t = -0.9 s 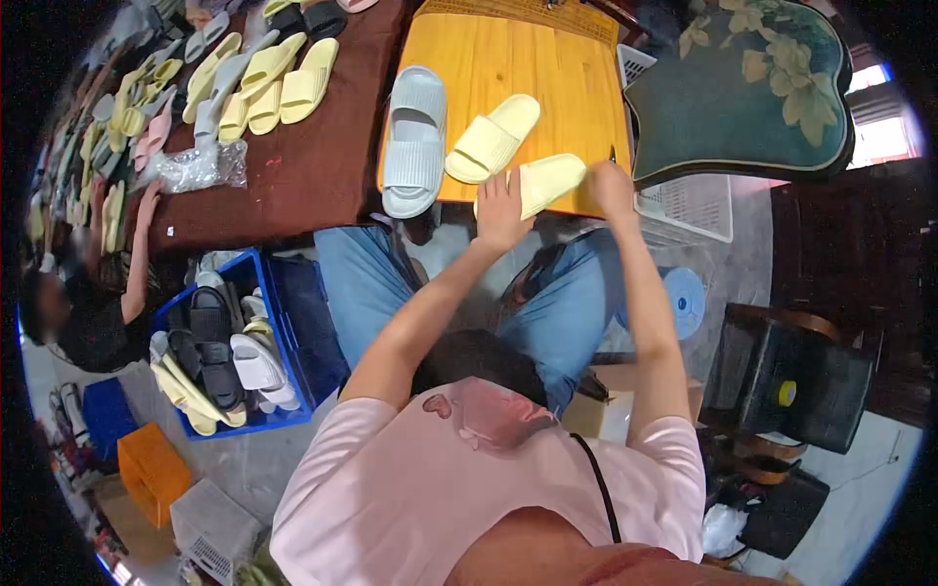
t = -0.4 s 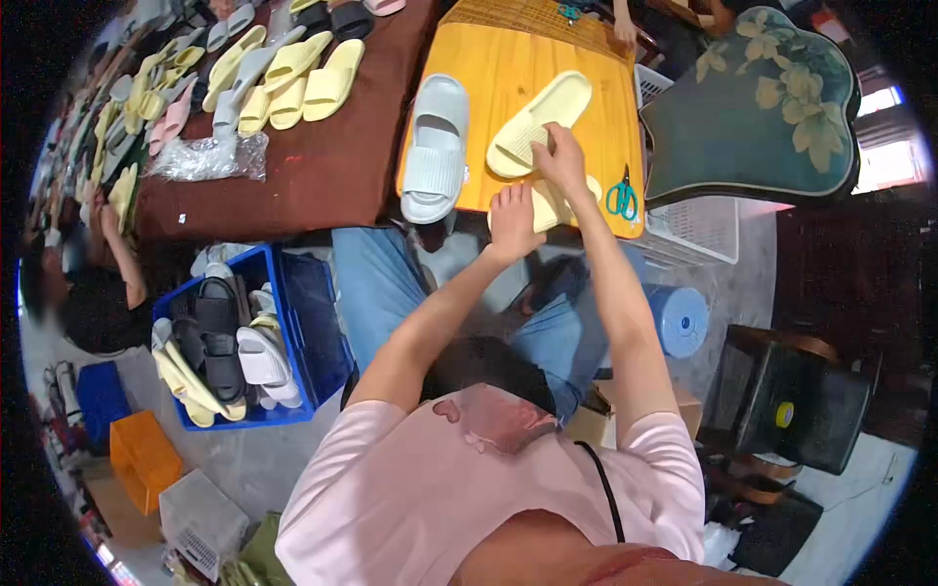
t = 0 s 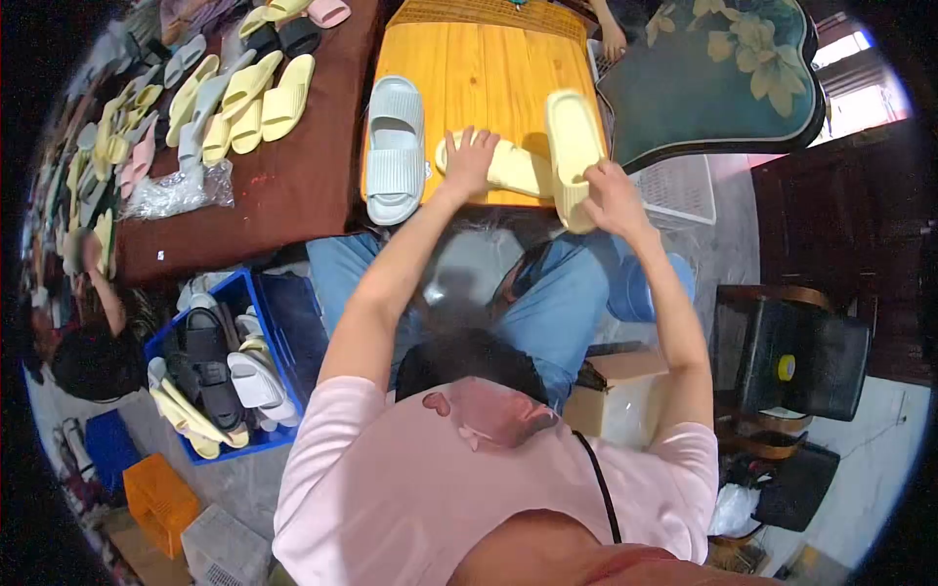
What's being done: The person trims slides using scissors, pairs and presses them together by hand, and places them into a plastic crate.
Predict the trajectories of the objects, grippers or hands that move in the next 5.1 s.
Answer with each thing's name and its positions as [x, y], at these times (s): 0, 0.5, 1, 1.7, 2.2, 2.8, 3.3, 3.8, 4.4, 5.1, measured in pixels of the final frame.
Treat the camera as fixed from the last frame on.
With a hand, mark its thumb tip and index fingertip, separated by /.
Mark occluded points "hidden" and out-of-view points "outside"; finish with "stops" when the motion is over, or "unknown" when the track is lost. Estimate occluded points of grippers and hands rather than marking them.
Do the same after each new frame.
pale yellow slide: [575, 158] [533, 203] [530, 203] [518, 203] [394, 268] [155, 388] [145, 323] [136, 299] [220, 307] [224, 300]
pale yellow slide: [501, 164] [479, 169] [498, 191] [488, 215] [353, 317] [168, 382] [162, 315] [152, 294] [239, 308] [240, 305]
left hand: [487, 177]/[495, 137] [484, 182]/[496, 147] [472, 201]/[488, 153] [484, 229]/[491, 181] [382, 310]/[346, 258] [186, 393]/[167, 418] [155, 305]/[164, 340] [158, 291]/[156, 292] [248, 301]/[220, 331] [253, 303]/[208, 294]
right hand: [589, 199]/[588, 178] [539, 202]/[537, 192] [571, 213]/[585, 204] [564, 177]/[551, 177] [447, 186]/[427, 199] [453, 211]/[448, 214] [468, 214]/[467, 214] [458, 228]/[459, 230] [460, 248]/[463, 249] [468, 273]/[469, 273]

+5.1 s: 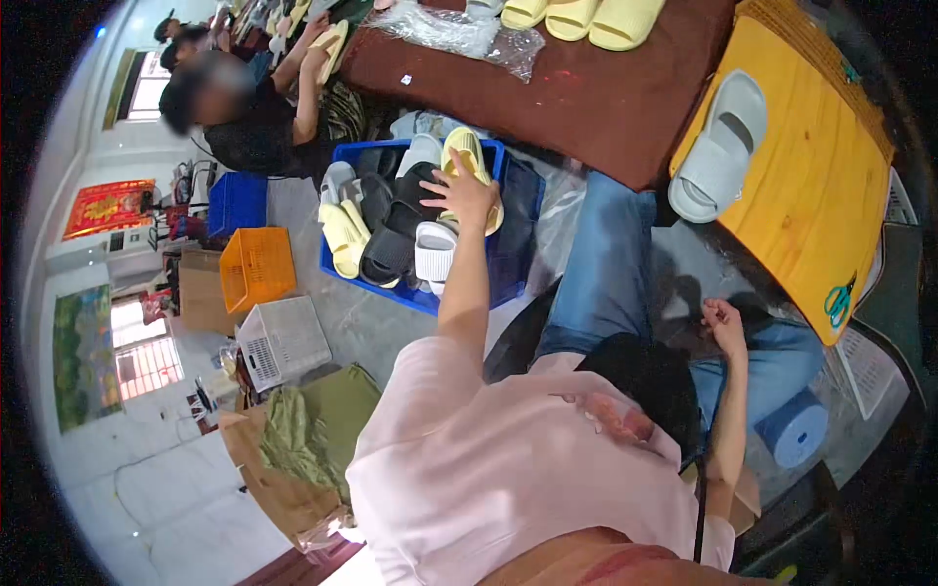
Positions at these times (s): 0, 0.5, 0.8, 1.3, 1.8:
pale yellow slide: [467, 167] [470, 168] [469, 174] [486, 200] [486, 200]
pale yellow slide: [482, 182] [485, 182] [482, 183] [483, 221] [483, 221]
left hand: [493, 184]/[449, 149] [503, 173]/[451, 145] [517, 206]/[490, 169] [617, 175]/[595, 140] [749, 209]/[732, 141]

